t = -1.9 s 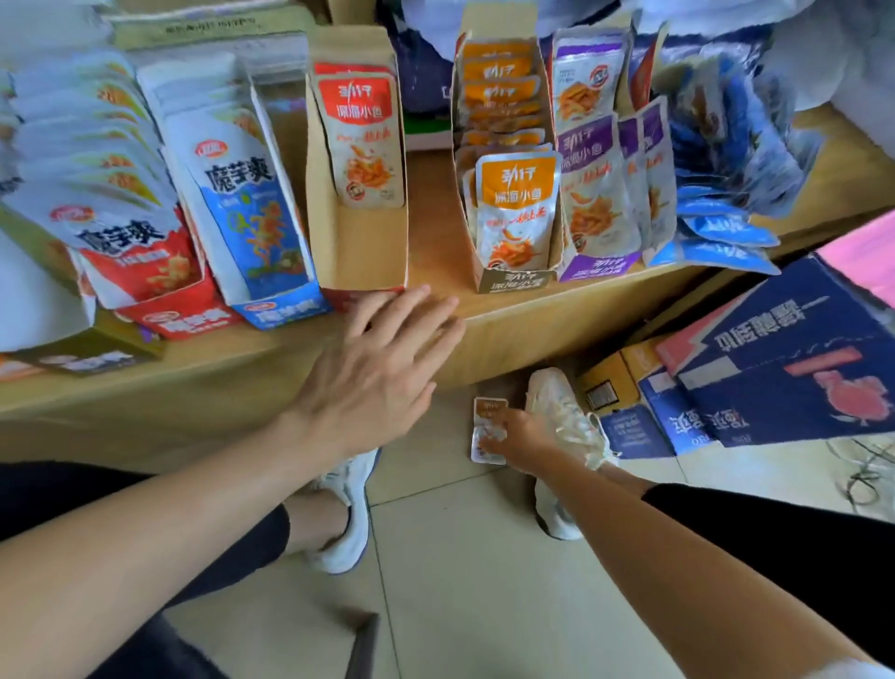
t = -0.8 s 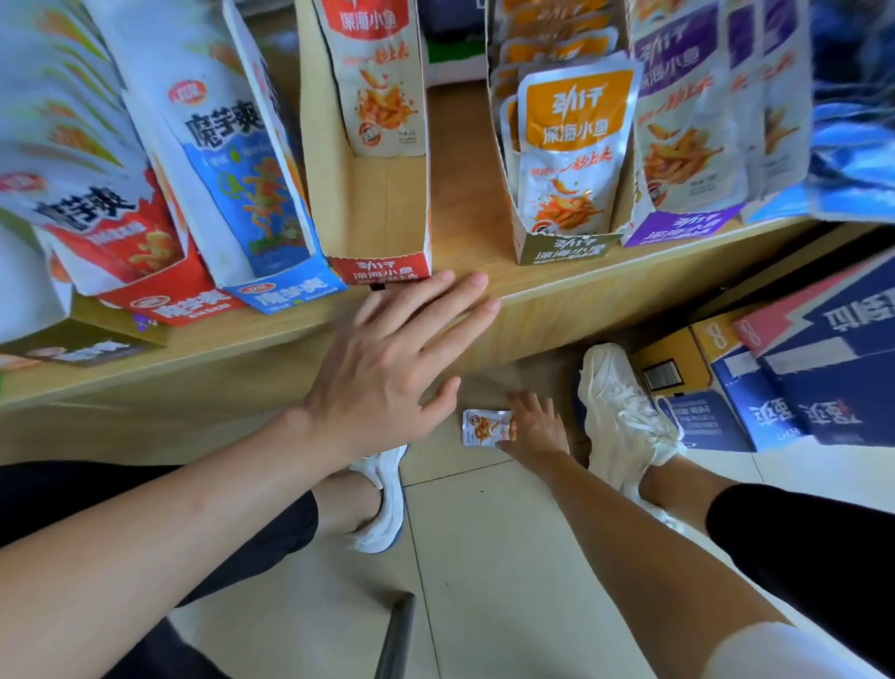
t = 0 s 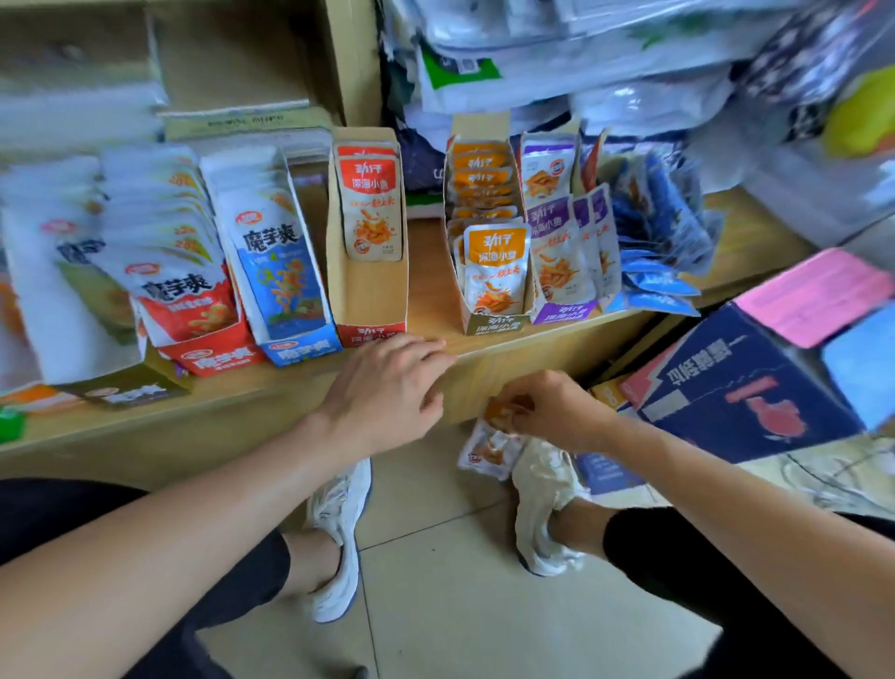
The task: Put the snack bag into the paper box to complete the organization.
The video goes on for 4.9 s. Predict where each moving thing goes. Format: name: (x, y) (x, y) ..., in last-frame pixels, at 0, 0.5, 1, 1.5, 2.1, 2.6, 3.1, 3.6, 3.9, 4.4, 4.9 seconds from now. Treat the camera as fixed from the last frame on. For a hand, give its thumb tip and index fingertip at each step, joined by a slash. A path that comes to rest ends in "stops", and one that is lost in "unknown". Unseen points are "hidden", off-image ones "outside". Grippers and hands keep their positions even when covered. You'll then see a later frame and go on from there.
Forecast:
orange and white snack packet: (494, 440) (532, 230) (506, 274) (507, 277) (503, 282) (494, 269) (487, 266) (497, 275) (498, 276) (499, 283) (496, 288)
left hand: (433, 396)/(445, 362) (440, 235)/(448, 212) (455, 244)/(476, 224) (464, 246)/(474, 240) (465, 241)/(467, 227) (467, 217)/(482, 202) (460, 201)/(466, 200) (479, 220)/(483, 189) (471, 187)/(483, 187) (474, 227)/(491, 198) (489, 222)/(494, 208)
right hand: (498, 418)/(504, 416) (558, 210)/(553, 204) (523, 268)/(515, 234) (522, 268)/(519, 241) (522, 272)/(513, 250) (508, 262)/(508, 218) (483, 262)/(500, 199) (492, 265)/(501, 235) (491, 267)/(501, 237) (493, 280)/(503, 252) (494, 285)/(503, 259)

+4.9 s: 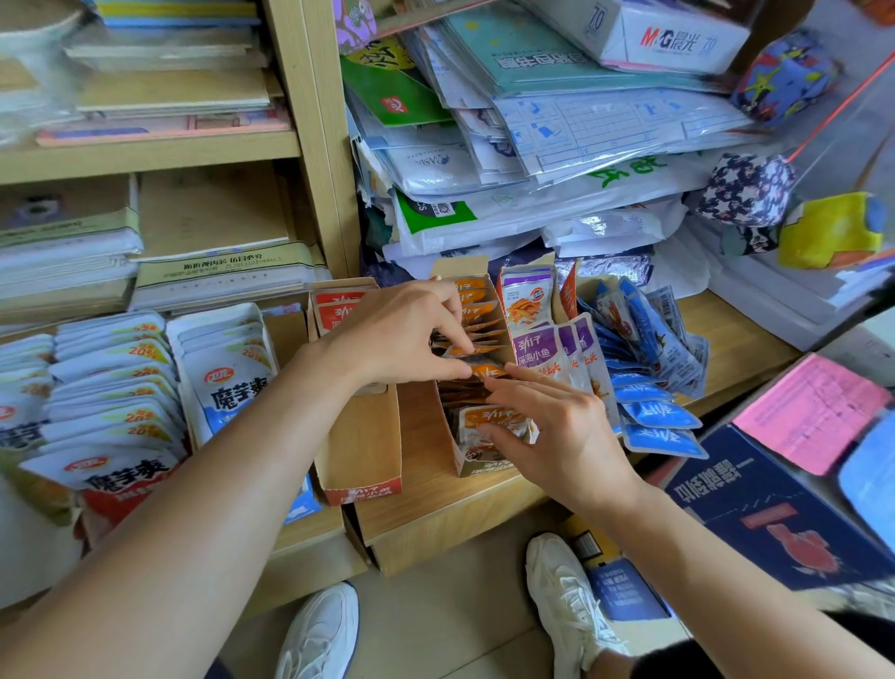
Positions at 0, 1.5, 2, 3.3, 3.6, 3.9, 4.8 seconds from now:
orange and white snack packet: (489, 434) (482, 410) (488, 409) (487, 412) (487, 412) (487, 412) (449, 418)
paper box of orange snack packets: (475, 372) (475, 372) (475, 372) (475, 372) (475, 372) (475, 372) (426, 374)
paper box of red snack packets: (355, 395) (355, 395) (355, 395) (374, 395) (374, 395) (369, 381) (341, 401)
left hand: (476, 364)/(480, 346) (437, 328)/(443, 318) (454, 363)/(456, 346) (428, 341)/(433, 330) (427, 392)/(423, 369) (444, 436)/(442, 393) (414, 453)/(403, 430)
right hand: (486, 429)/(494, 400) (486, 398)/(499, 323) (487, 402)/(488, 346) (462, 418)/(468, 328) (495, 395)/(515, 311) (495, 441)/(514, 364) (470, 501)/(444, 473)

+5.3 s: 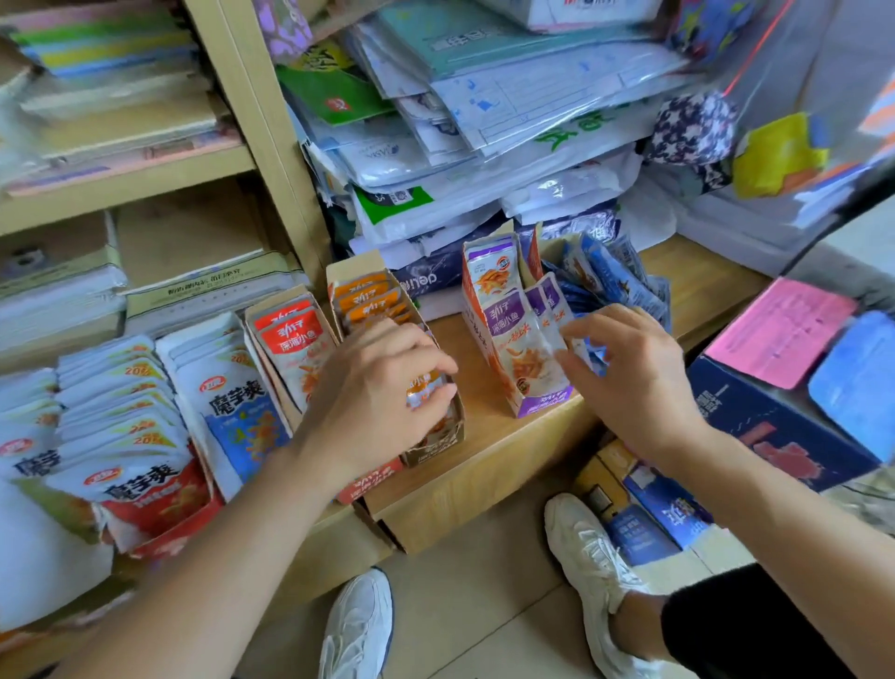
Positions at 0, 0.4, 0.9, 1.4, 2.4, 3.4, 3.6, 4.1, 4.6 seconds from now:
paper box of purple snack packets: (513, 325) (517, 329) (489, 329) (486, 339) (484, 329) stops
purple and white snack packet: (558, 315) (560, 319) (541, 310) (530, 337) (503, 255) (489, 295) (489, 295) (450, 285) (481, 330)
purple and white snack packet: hidden hidden hidden hidden (500, 296) (518, 307) stops
left hand: (449, 376)/(446, 367) (531, 350)/(523, 289) (494, 379)/(475, 374) (490, 379)/(514, 300) (444, 334)/(456, 314) (472, 314)/(453, 252) (466, 310)/(454, 252) (435, 261)/(446, 225) (482, 333)/(474, 243)
right hand: (562, 352)/(565, 331) (561, 317)/(554, 281) (560, 303)/(555, 295) (538, 320)/(531, 312) (493, 275)/(496, 266) (489, 301)/(501, 268) (495, 304)/(506, 271) (486, 308)/(492, 264) (501, 326)/(493, 278)

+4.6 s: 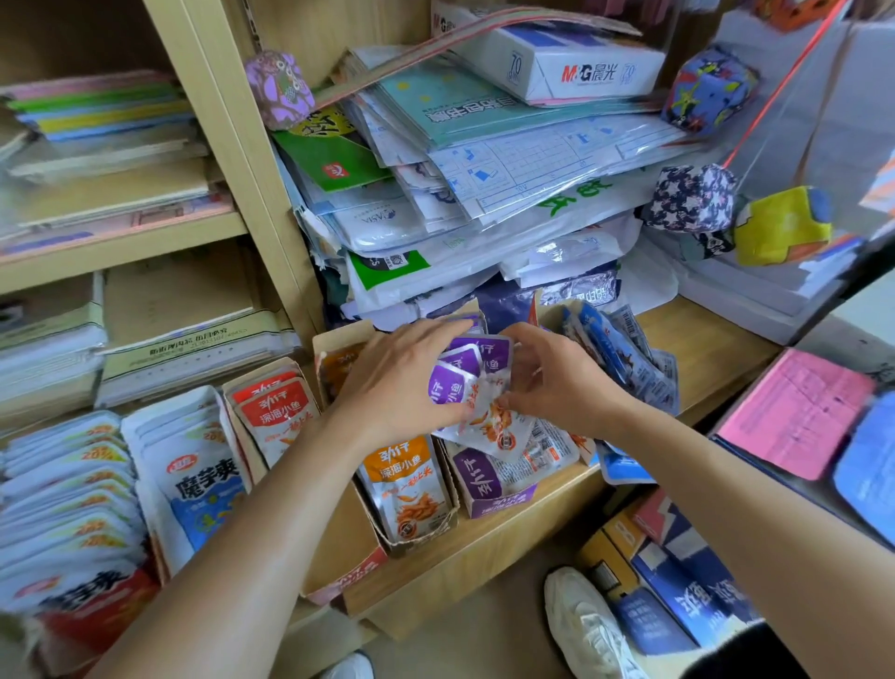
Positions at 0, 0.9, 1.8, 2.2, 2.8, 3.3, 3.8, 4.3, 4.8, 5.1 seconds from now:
purple and white snack packet: (477, 407) (460, 386) (463, 388) (461, 382) (473, 411) (493, 426) (507, 459) hidden hidden hidden
purple and white snack packet: (519, 461) (496, 386) (478, 429) (491, 415) (497, 460) (509, 466) (512, 489) (515, 493) (518, 474) (520, 457)
left hand: (478, 410)/(471, 314) (446, 355)/(437, 329) (484, 433)/(480, 334) (479, 411)/(472, 323) (457, 367)/(484, 349) (484, 402)/(478, 382) (466, 388)/(483, 372) (480, 421)/(497, 437) (482, 395)/(478, 382) (480, 376)/(478, 378)
right hand: (498, 402)/(490, 351) (510, 416)/(499, 385) (493, 413)/(497, 361) (498, 405)/(506, 314) (508, 436)/(501, 381) (519, 449)/(522, 421) (529, 486)/(517, 436) (526, 492)/(500, 399) (528, 497)/(509, 442) (525, 477)/(525, 425)

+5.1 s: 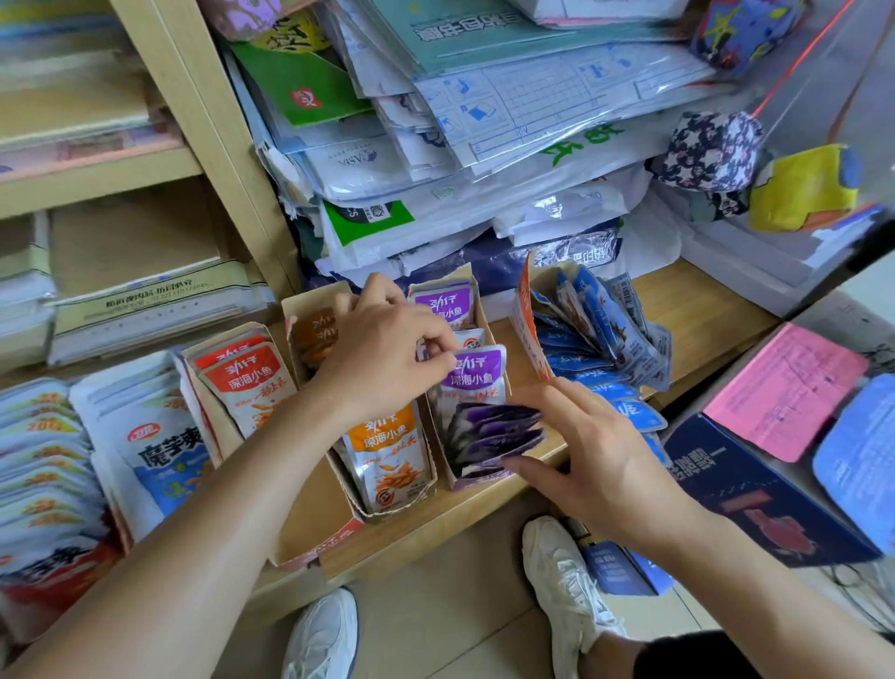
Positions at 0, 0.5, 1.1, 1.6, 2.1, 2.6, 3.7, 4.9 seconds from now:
purple and white snack packet: (466, 344) (453, 368) (444, 291) (434, 366) (435, 292) (480, 392) hidden hidden
left hand: (464, 349)/(461, 350) (430, 336)/(446, 311) (407, 286)/(401, 286) (421, 357)/(440, 323) (418, 312)/(427, 289) (441, 371)/(472, 388) (459, 354)/(454, 345) (421, 316)/(433, 284)
right hand: (504, 458)/(508, 403) (494, 479)/(478, 410) (493, 472)/(487, 403) (488, 465)/(479, 400) (486, 466)/(480, 399) (490, 463)/(523, 356) (486, 486)/(486, 414) (476, 458)/(472, 373)

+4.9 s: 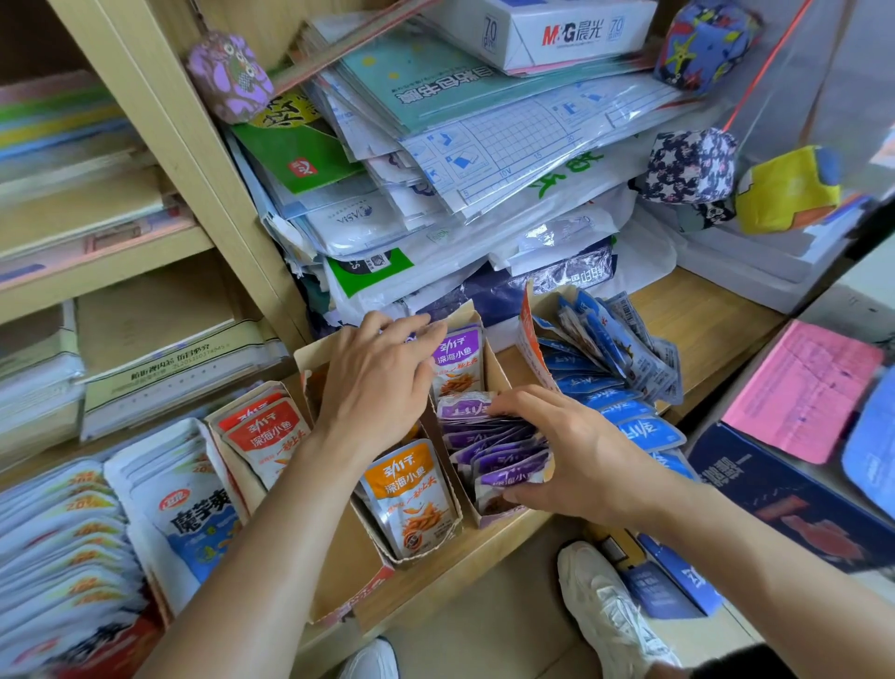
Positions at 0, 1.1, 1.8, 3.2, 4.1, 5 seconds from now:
purple and white snack packet: (513, 479) (502, 459) (501, 457) (490, 424) (501, 445) (500, 446)
left hand: (430, 356)/(437, 323) (450, 388)/(453, 368) (440, 373)/(433, 350) (435, 370)/(424, 345) (449, 383)/(445, 365) (467, 406)/(452, 363)
right hand: (498, 492)/(485, 407) (492, 457)/(478, 356) (492, 439)/(490, 348) (495, 420)/(499, 335) (497, 424)/(502, 361) (497, 422)/(492, 365)

